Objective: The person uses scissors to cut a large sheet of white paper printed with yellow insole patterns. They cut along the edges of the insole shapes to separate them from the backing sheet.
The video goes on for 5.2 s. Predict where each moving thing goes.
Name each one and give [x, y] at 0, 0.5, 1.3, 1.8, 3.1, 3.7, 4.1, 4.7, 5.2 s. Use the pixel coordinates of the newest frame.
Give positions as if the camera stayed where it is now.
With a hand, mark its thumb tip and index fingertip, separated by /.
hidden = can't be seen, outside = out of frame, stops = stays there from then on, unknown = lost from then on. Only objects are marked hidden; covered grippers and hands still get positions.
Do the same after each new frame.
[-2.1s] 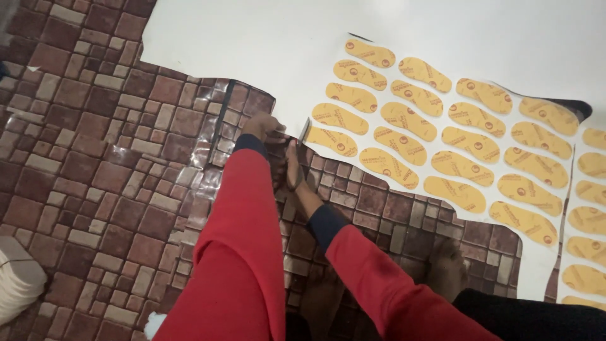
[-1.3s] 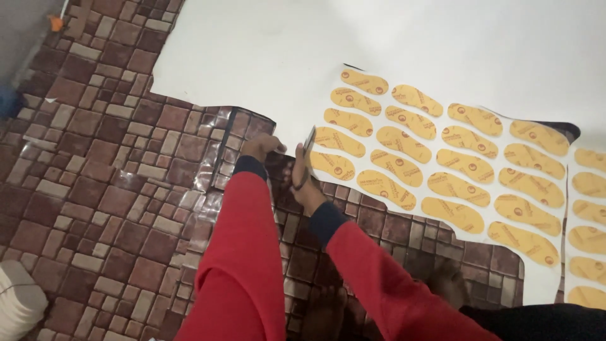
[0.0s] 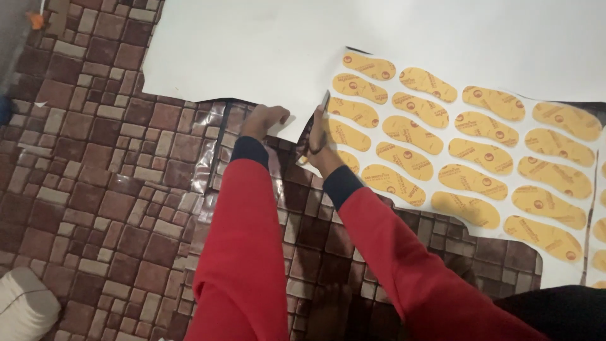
metal scissors: [318, 119] [322, 115] [330, 86] [333, 80] [367, 217] [351, 237] [354, 215] [360, 212] [367, 190]
white sheet with yellow insole patterns: [454, 142] [454, 149] [449, 150] [449, 148] [460, 166] [455, 163] [458, 168] stops
left hand: [281, 123]/[273, 115] [284, 130]/[281, 127] [278, 131]/[274, 133] [275, 131]/[269, 130] [348, 180]/[362, 151] [336, 188]/[351, 165] [343, 192]/[350, 167] [342, 192]/[350, 168] [348, 192]/[352, 169]
right hand: [307, 102]/[308, 127] [321, 100]/[314, 119] [325, 67]/[312, 83] [333, 61]/[321, 77] [353, 219]/[344, 230] [330, 234]/[324, 252] [337, 206]/[332, 210] [352, 205]/[343, 214] [360, 180]/[352, 190]

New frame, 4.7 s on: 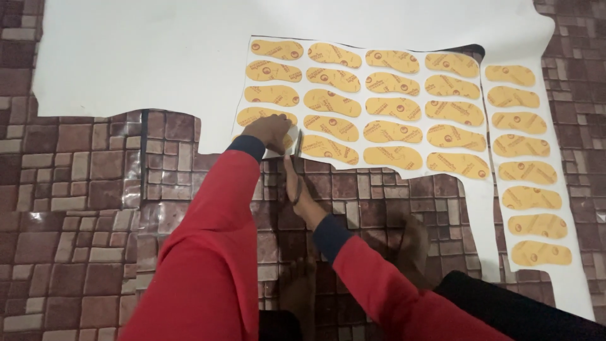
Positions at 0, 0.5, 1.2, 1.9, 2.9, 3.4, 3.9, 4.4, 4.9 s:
metal scissors: [297, 161] [302, 144] [308, 140] [309, 125] [306, 114] [308, 97] [308, 99] [308, 93] [306, 84]
left hand: [281, 153]/[284, 131] [285, 150]/[285, 130] [291, 144]/[291, 110] [284, 147]/[290, 128] [286, 149]/[291, 122] [285, 148]/[291, 121] [281, 147]/[290, 118] stops
right hand: [285, 153]/[285, 171] [291, 134]/[291, 150] [302, 136]/[295, 150] [302, 117]/[300, 134] [296, 108]/[296, 130] [293, 88]/[299, 106] [300, 89]/[299, 115] [299, 86]/[298, 113] [298, 72]/[297, 99]

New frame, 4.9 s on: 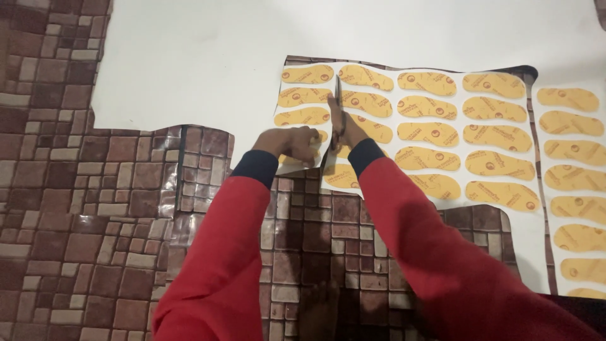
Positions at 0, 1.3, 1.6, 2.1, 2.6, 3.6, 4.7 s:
metal scissors: [338, 104] [349, 86] [374, 136] [396, 190] [407, 219] [419, 219] [403, 211]
white sheet with yellow insole patterns: [405, 133] [431, 136] [431, 136] [431, 137] [430, 135] [434, 139] [428, 136]
white strip with five yellow insoles: [302, 117] [305, 128] stops
left hand: [308, 168]/[319, 135] [313, 170]/[323, 145] [352, 151]/[357, 137] [381, 163]/[383, 152] [365, 191]/[377, 166] [379, 195]/[381, 169] [359, 188]/[377, 167]
right hand: [331, 93]/[328, 118] [341, 83]/[339, 105] [377, 142]/[365, 146] [385, 190]/[379, 208] [401, 217]/[389, 235] [410, 209]/[400, 215] [395, 210]/[388, 220]

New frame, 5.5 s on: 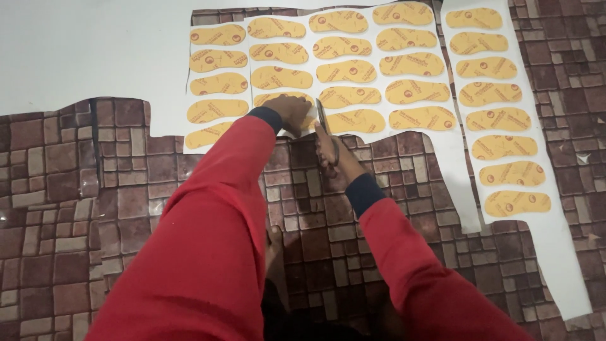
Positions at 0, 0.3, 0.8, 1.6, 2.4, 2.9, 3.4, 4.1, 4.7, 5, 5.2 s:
metal scissors: [326, 131] [327, 120] [326, 116] [325, 103] [323, 93] [321, 91] [323, 91] [320, 80] [319, 68] [317, 61] [317, 55]
white sheet with yellow insole patterns: [347, 73] [349, 72] [348, 73] [350, 72] [350, 72] [349, 72] [349, 72] [360, 71] [359, 67] stops
left hand: [297, 135]/[306, 110] [298, 124]/[306, 107] [296, 131]/[300, 118] [295, 108]/[300, 88] stops
right hand: [320, 123]/[316, 148] [316, 110]/[313, 139] [311, 101]/[315, 127] [314, 93]/[321, 118] [307, 78]/[313, 101] [305, 75]/[312, 106] [313, 81]/[315, 114] [303, 71]/[311, 102] [301, 57]/[309, 89] [303, 50]/[308, 83] [303, 47]/[308, 82]

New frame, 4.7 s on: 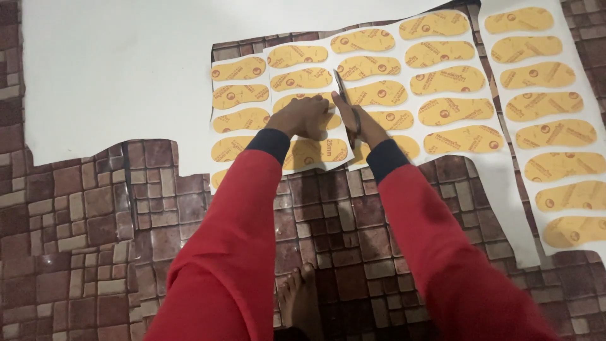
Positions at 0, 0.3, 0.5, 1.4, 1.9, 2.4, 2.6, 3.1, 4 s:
metal scissors: [346, 100] [343, 92] [342, 85] [343, 78] [341, 75] [341, 72] [339, 70] [344, 71] [347, 70]
white sheet with yellow insole patterns: [388, 92] [391, 91] [392, 90] [398, 88] [399, 87] [399, 87] [397, 87] [406, 88] [407, 86]
left hand: [323, 140]/[324, 116] [323, 141]/[325, 116] [323, 142]/[326, 119] [318, 120]/[324, 104] [319, 92]/[317, 79] [322, 95]/[320, 90] [323, 96]/[321, 93] [325, 100]/[326, 96] [326, 108]/[326, 103]
right hand: [327, 93]/[335, 120] [328, 84]/[333, 113] [327, 80]/[333, 111] [327, 73]/[335, 101] [326, 88]/[332, 104] [329, 69]/[332, 102] [325, 63]/[331, 97] [334, 69]/[341, 93] [349, 66]/[350, 84]

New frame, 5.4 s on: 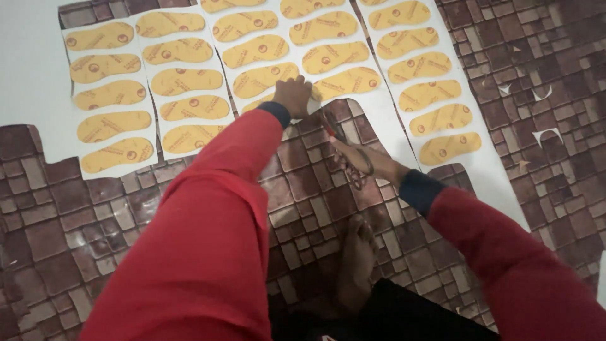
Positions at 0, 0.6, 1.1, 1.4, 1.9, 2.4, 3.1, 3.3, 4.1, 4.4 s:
metal scissors: [343, 142] [331, 136] [323, 139] [318, 110] [323, 109] [324, 109] [320, 100] [320, 103] [318, 88] [321, 89]
left hand: [306, 114]/[305, 89] [296, 106]/[296, 92] [291, 104]/[290, 86] [296, 107]/[289, 89] [303, 107]/[293, 89] [302, 107]/[294, 89] [302, 108]/[293, 90] [301, 110]/[293, 91] [306, 103]/[299, 90] [307, 105]/[300, 91]
right hand: [330, 138]/[338, 165] [324, 134]/[325, 161] [316, 126]/[321, 135] [310, 111]/[309, 137] [314, 107]/[313, 136] [312, 109]/[319, 137] [310, 102]/[314, 125] [320, 114]/[314, 122] [309, 81]/[312, 112] [310, 84]/[317, 105]

